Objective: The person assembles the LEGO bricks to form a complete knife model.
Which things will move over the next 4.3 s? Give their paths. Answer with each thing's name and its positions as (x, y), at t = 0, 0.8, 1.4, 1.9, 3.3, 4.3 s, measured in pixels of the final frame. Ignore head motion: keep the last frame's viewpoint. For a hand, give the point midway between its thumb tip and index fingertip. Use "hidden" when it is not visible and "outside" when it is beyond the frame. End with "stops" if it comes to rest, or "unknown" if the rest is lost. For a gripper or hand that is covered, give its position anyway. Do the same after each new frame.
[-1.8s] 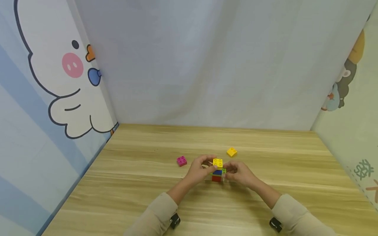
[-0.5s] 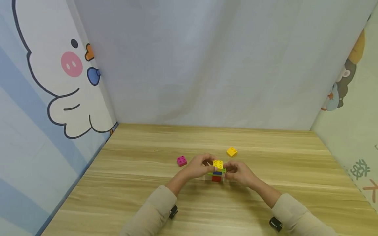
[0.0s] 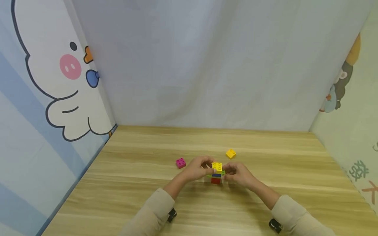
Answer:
left hand: (212, 164) (210, 164) (201, 162) (194, 159) (180, 159) (179, 161)

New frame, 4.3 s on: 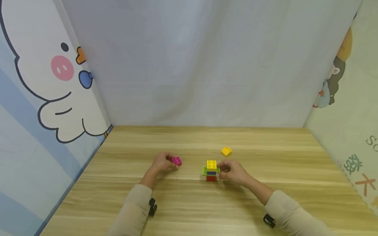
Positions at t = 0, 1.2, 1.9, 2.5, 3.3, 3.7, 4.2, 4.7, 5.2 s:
pink square LEGO brick: (177, 161) (179, 160) (182, 160) (186, 160) (190, 160) (193, 160) (198, 161) (201, 160) (205, 159)
left hand: (175, 160) (177, 158) (180, 158) (183, 159) (187, 159) (190, 159) (194, 159) (198, 157) (202, 155)

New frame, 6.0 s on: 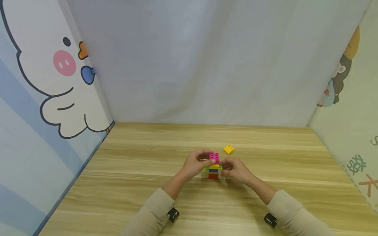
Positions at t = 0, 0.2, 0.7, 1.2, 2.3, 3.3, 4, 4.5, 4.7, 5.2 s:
left hand: (210, 154) (211, 155) (211, 155) (210, 156) (211, 157) (207, 162) (204, 165) stops
right hand: (215, 165) (215, 166) (216, 166) (215, 166) (215, 166) (216, 166) (216, 167) (217, 167) (217, 166) (224, 165)

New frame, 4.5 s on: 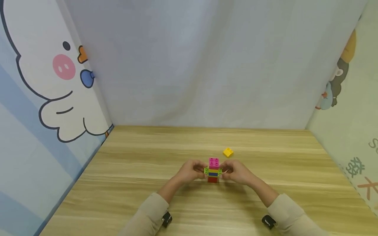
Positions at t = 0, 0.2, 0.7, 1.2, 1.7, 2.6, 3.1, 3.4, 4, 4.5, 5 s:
right hand: (216, 169) (216, 169) (224, 168) (227, 163) (228, 154) (226, 146) stops

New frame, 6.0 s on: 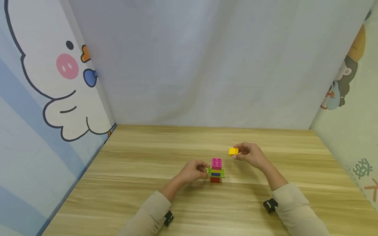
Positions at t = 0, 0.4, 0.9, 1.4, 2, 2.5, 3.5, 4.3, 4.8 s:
yellow sloped LEGO brick: (233, 151) (232, 152) (230, 151) (228, 154) (222, 155) (218, 158) stops
right hand: (229, 150) (228, 150) (226, 150) (223, 152) (218, 153) (214, 155) (214, 157) stops

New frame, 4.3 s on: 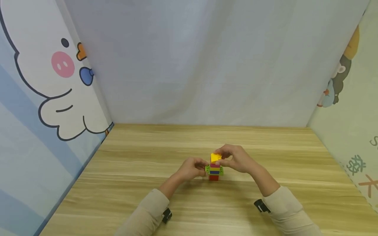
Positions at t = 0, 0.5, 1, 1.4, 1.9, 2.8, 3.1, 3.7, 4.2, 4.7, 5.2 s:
red, green and blue LEGO stack: (214, 175) (214, 175) (214, 175) (214, 175) (214, 172) (214, 167) (214, 166) (213, 164) (213, 163) (214, 166) (213, 168)
yellow square LEGO brick: (215, 169) (215, 169) (215, 169) (215, 169) (215, 165) (214, 156) (214, 155) (213, 152) (213, 152) (214, 154) (212, 156)
pink square LEGO brick: (215, 166) (215, 166) (215, 166) (215, 166) (215, 161) (214, 151) (214, 150) (213, 148) (213, 147) (213, 151) (211, 152)
yellow sloped LEGO brick: (216, 158) (216, 158) (216, 158) (216, 158) (215, 153) (215, 145) (215, 143) (214, 141) (214, 141) (213, 144) (213, 147)
left hand: (205, 166) (205, 166) (205, 166) (205, 166) (205, 164) (208, 162) (207, 161) (207, 159) (207, 157) (208, 159) (207, 161)
right hand: (212, 156) (210, 157) (210, 157) (210, 157) (210, 151) (211, 142) (210, 141) (212, 143) (212, 147) (213, 152) (212, 155)

